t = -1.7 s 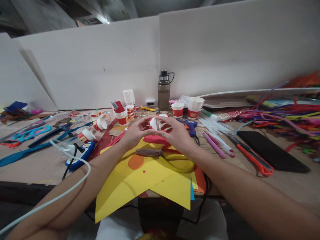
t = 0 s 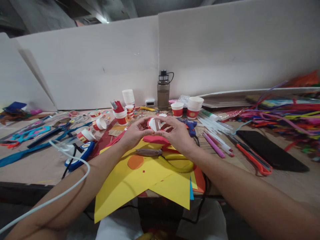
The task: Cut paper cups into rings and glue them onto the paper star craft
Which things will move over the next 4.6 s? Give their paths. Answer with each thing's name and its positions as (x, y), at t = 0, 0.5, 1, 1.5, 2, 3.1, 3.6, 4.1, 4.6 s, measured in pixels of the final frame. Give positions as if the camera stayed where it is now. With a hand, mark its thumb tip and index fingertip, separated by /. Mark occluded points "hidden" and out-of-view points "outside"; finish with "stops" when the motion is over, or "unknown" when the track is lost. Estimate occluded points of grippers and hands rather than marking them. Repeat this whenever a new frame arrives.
cut red-and-white paper cup base: (155, 124) (155, 126) (145, 121) (144, 122) (155, 134) (154, 133) (154, 131) stops
white marker with red cap: (222, 146) (222, 146) (222, 146) (222, 146) (222, 146) (222, 146) (193, 122) (190, 106) (172, 122)
left hand: (154, 131)/(155, 117) (158, 132)/(160, 120) (148, 120)/(147, 115) (146, 123)/(145, 119) (155, 137)/(158, 134) (155, 135)/(157, 131) (155, 133)/(156, 128) (153, 132)/(155, 129) (153, 136)/(156, 131)
right hand: (155, 132)/(154, 117) (156, 133)/(155, 121) (156, 129)/(156, 118) (183, 108)/(181, 106) (203, 121)/(205, 123) (215, 122)/(211, 121) (193, 121)/(194, 113) (173, 108)/(171, 114) (160, 124)/(160, 125)

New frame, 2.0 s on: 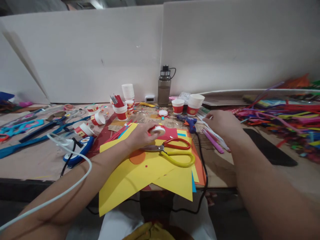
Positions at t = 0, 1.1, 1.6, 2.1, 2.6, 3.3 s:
white marker with red cap: (223, 141) (223, 141) (196, 118) (199, 101) (180, 118) (182, 120)
right hand: (204, 118)/(206, 120) (215, 120)/(212, 118) (195, 118)/(196, 110) (178, 104)/(175, 110) (165, 119)/(164, 121) (164, 121)/(163, 124)

